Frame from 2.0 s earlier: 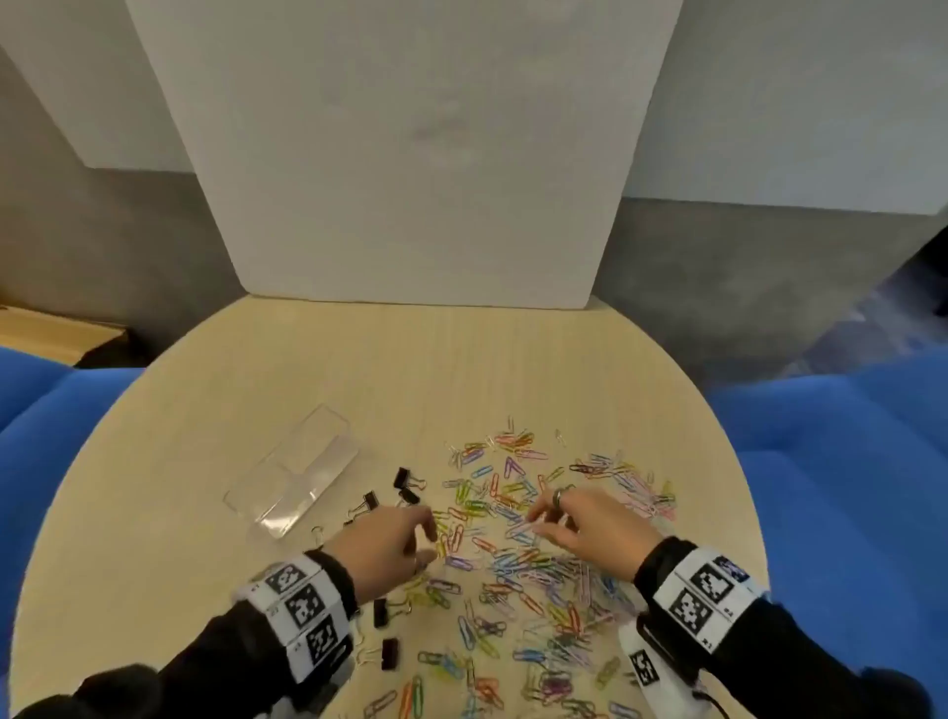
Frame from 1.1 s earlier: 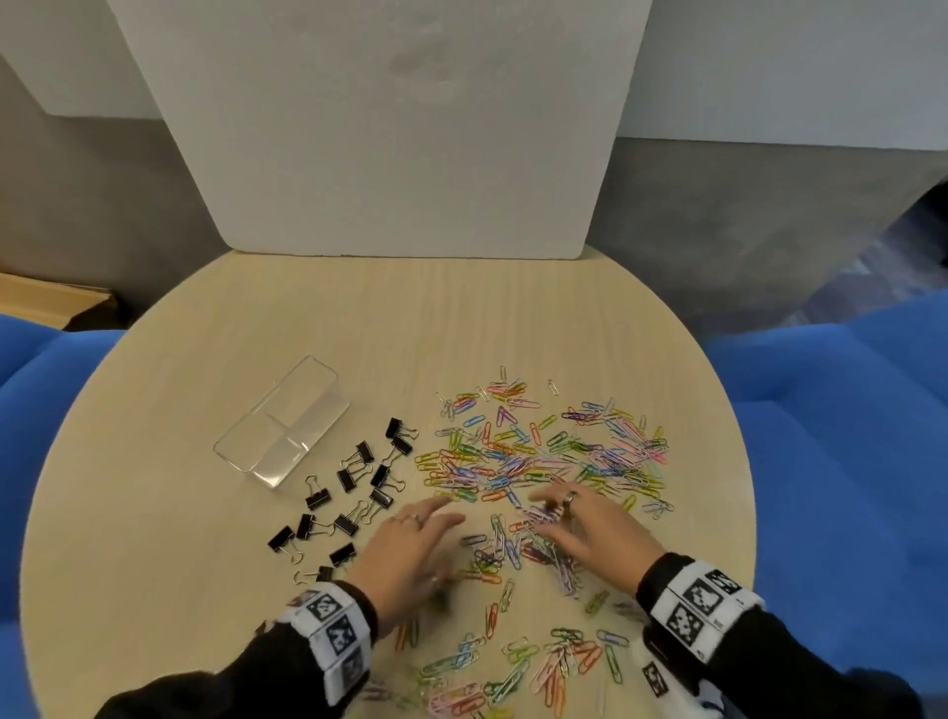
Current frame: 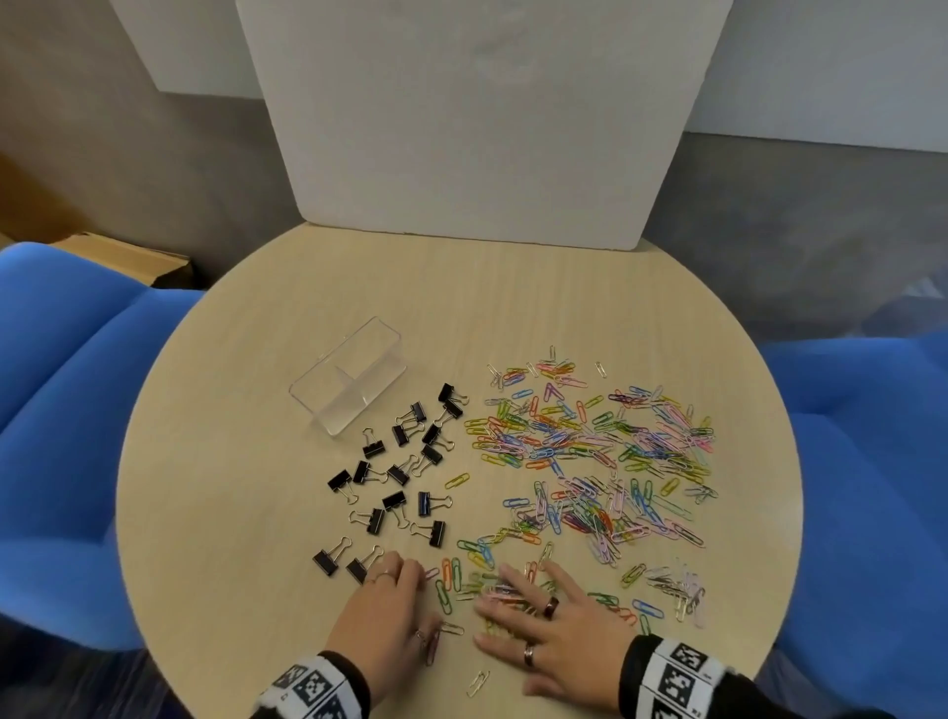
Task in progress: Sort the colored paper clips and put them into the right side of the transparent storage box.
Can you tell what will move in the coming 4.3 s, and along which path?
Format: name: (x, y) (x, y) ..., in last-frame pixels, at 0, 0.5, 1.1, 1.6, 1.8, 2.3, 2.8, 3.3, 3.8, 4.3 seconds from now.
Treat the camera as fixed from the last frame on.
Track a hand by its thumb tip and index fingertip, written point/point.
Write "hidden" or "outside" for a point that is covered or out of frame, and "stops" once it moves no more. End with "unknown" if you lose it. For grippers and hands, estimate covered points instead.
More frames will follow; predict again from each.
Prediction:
pile of colored paper clips: (581, 485) (581, 485) (582, 478) (582, 481) (579, 487) (583, 480) (584, 470) (598, 462) (596, 477) (593, 484)
left hand: (446, 599)/(431, 570) (442, 631)/(432, 569) (480, 611)/(468, 592) (528, 605)/(536, 583) (489, 686)/(492, 589) (560, 619)/(519, 544) (564, 640)/(534, 595) (573, 517)/(562, 470) (553, 411)/(532, 364) (584, 403)/(561, 365)
right hand: (522, 689)/(491, 631) (506, 683)/(473, 643) (523, 611)/(516, 607) (587, 577)/(573, 572) (649, 586)/(660, 526) (571, 608)/(615, 563) (600, 594)/(621, 611) (672, 504)/(669, 489) (671, 435)/(684, 409) (630, 408)/(634, 388)

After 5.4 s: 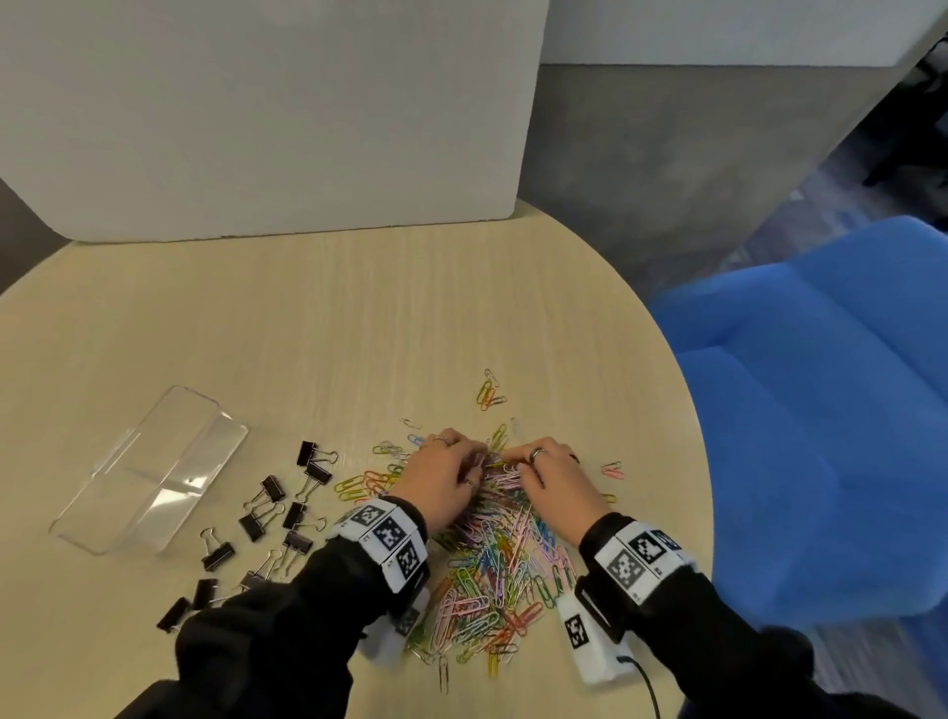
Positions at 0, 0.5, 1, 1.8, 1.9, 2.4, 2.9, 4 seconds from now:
transparent storage box: (151, 473) (158, 470) (165, 467) (263, 426) (298, 451) (354, 462) (364, 457) (369, 423)
pile of colored paper clips: (486, 551) (417, 580) (388, 595) (274, 705) stops
small bunch of colored paper clips: hidden hidden (471, 473) (495, 366) (484, 345) (394, 390) (398, 439) hidden
left hand: (479, 465)/(488, 441) (213, 429)/(157, 358) (165, 541)/(93, 488) (238, 491)/(200, 441) (263, 505)/(240, 448) (317, 506)/(311, 446) (326, 499)/(324, 437) (339, 471)/(315, 413)
right hand: (522, 458)/(502, 456) (480, 440)/(482, 431) (460, 506)/(459, 472) (478, 378)/(466, 367) (467, 353)/(456, 342) (399, 387)/(362, 384) (396, 426)/(370, 407) (392, 451)/(365, 423)

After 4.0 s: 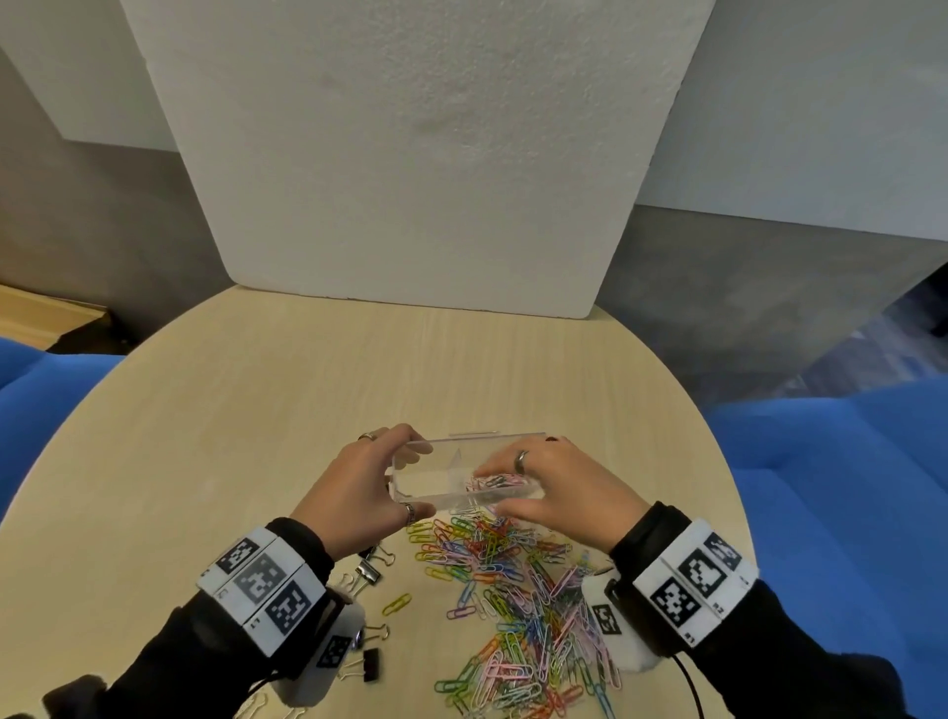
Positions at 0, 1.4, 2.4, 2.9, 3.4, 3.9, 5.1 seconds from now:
transparent storage box: (467, 471) (406, 451) (445, 467) (453, 465) (449, 457) (449, 458) (452, 464)
small bunch of colored paper clips: hidden (492, 539) (476, 473) hidden hidden hidden hidden
left hand: (440, 506)/(432, 454) (386, 494)/(371, 448) (428, 506)/(415, 458) (435, 503)/(423, 453) stops
right hand: (489, 497)/(468, 470) (493, 538)/(480, 536) (474, 497)/(471, 446) (494, 478)/(460, 449) (498, 458)/(465, 440) (499, 461)/(480, 443) (487, 475)/(458, 467)

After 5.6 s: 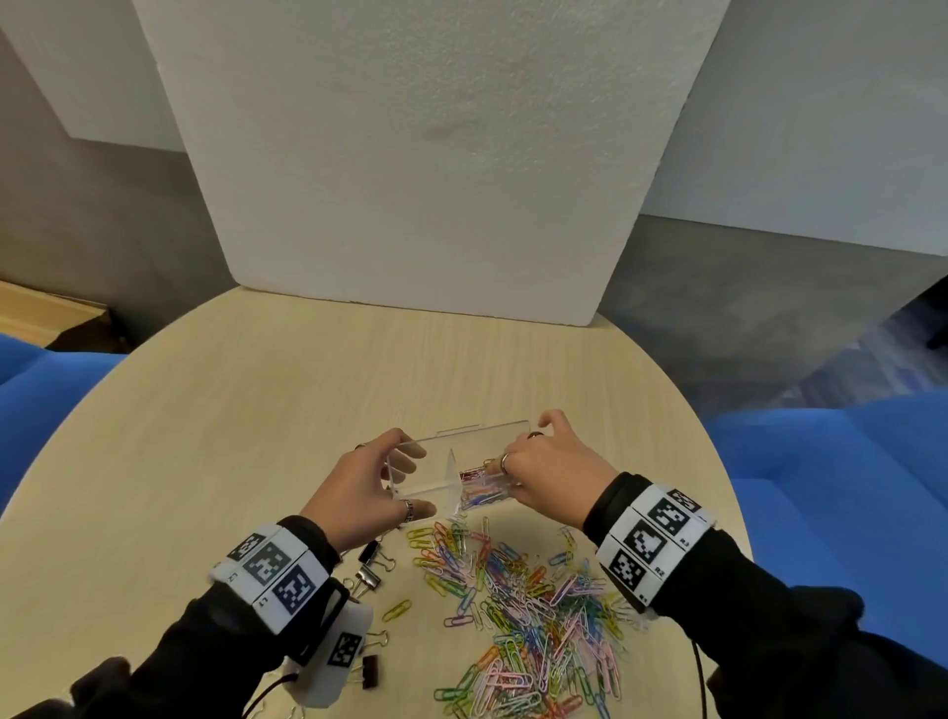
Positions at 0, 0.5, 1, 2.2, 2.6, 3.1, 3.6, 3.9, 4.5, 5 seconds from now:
transparent storage box: (456, 467) (452, 454) (469, 423) (410, 422) (426, 428) (430, 440) (423, 454) (442, 478) (460, 459) (472, 454)
pile of colored paper clips: (524, 620) (524, 620) (524, 620) (522, 637) (521, 645) (516, 640) (521, 630) stops
small bunch of colored paper clips: hidden hidden hidden hidden hidden (506, 609) (523, 511) (506, 431) (482, 477) hidden
left hand: (440, 507)/(427, 457) (438, 493)/(423, 448) (448, 450)/(439, 401) (396, 454)/(375, 417) (411, 464)/(392, 425) (414, 475)/(398, 435) (410, 490)/(391, 449) (423, 509)/(409, 464) (443, 495)/(433, 447) (450, 487)/(443, 436)
right hand: (504, 472)/(499, 471) (500, 460)/(477, 420) (525, 439)/(491, 428) (475, 554)/(460, 535) (478, 603)/(471, 536) (503, 634)/(484, 594) (508, 524)/(499, 500) (490, 444)/(481, 428) (473, 493)/(457, 450) (485, 479)/(467, 451)

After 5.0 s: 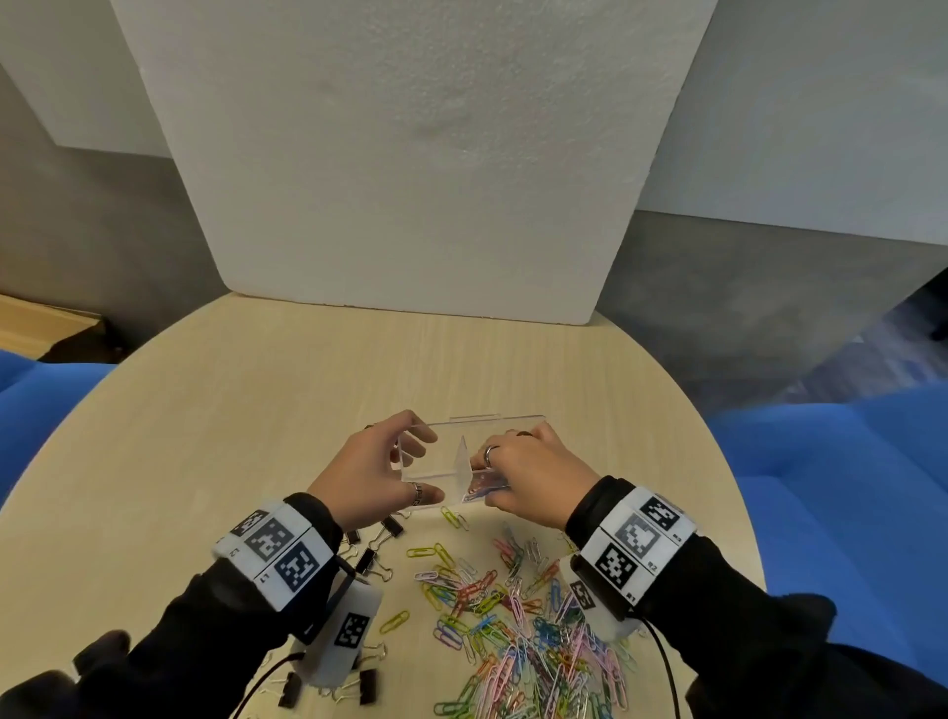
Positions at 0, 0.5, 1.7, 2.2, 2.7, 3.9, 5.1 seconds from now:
transparent storage box: (468, 460) (467, 459) (457, 436) (462, 444) stops
pile of colored paper clips: (526, 636) (526, 636) (526, 636) (526, 636) (536, 650) (533, 652) (541, 653)
left hand: (446, 494)/(437, 442) (446, 494)/(437, 443) (445, 465)/(427, 432) (443, 493)/(425, 441) (515, 601)/(496, 526) outside (515, 555)/(530, 516)
right hand: (482, 485)/(464, 456) (493, 466)/(488, 467) (533, 512)/(541, 473) (604, 537)/(626, 503) (564, 615)/(585, 558) outside (530, 601)/(573, 527)

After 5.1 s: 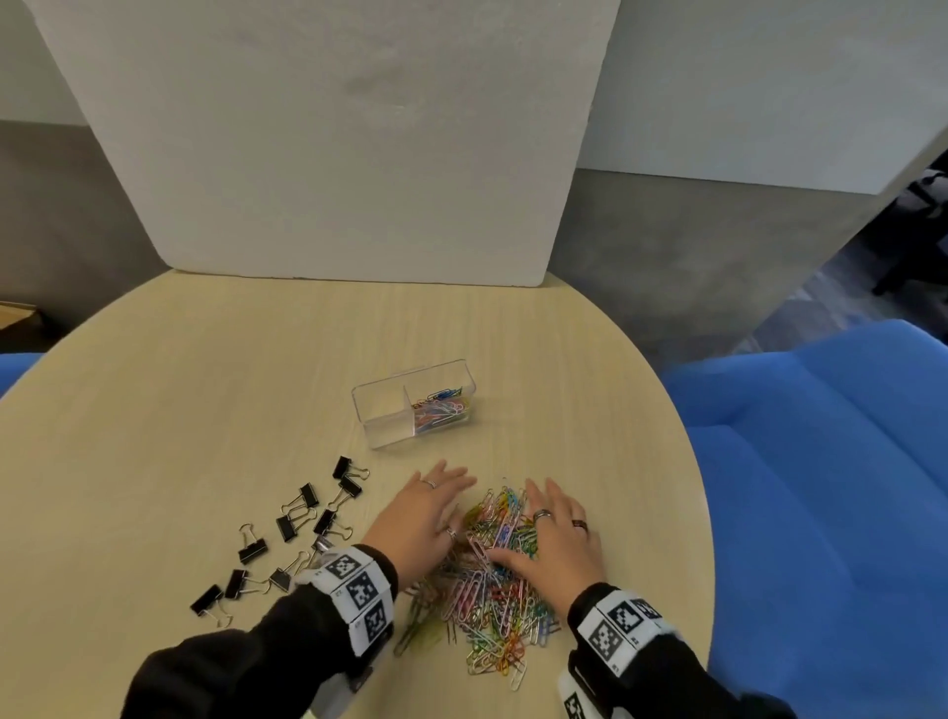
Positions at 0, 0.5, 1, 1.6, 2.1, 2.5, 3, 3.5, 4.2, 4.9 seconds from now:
transparent storage box: (413, 403) (413, 403) (422, 418) (413, 438) (410, 438) (413, 436) stops
pile of colored paper clips: (489, 581) (456, 565) (456, 565) (456, 565) (456, 565) (456, 565) (456, 565) (456, 565) (456, 565) (500, 583)
small bunch of colored paper clips: hidden (484, 528) (500, 480) (448, 406) (441, 420) hidden hidden hidden hidden hidden
left hand: (468, 500)/(482, 464) (407, 387)/(408, 351) (383, 444)/(411, 380) (376, 454)/(414, 396) (377, 454)/(413, 396) (378, 454)/(414, 396) (373, 453)/(414, 396) (376, 454)/(415, 397) (379, 454)/(415, 395) (480, 551)/(482, 493)
right hand: (487, 545)/(528, 474) (474, 538)/(472, 515) (487, 485)/(481, 468) (442, 412)/(430, 401) (435, 424)/(425, 411) (432, 436)/(434, 406) (447, 443)/(438, 426) (452, 434)/(447, 430) (446, 419)/(446, 408) (519, 518)/(508, 493)

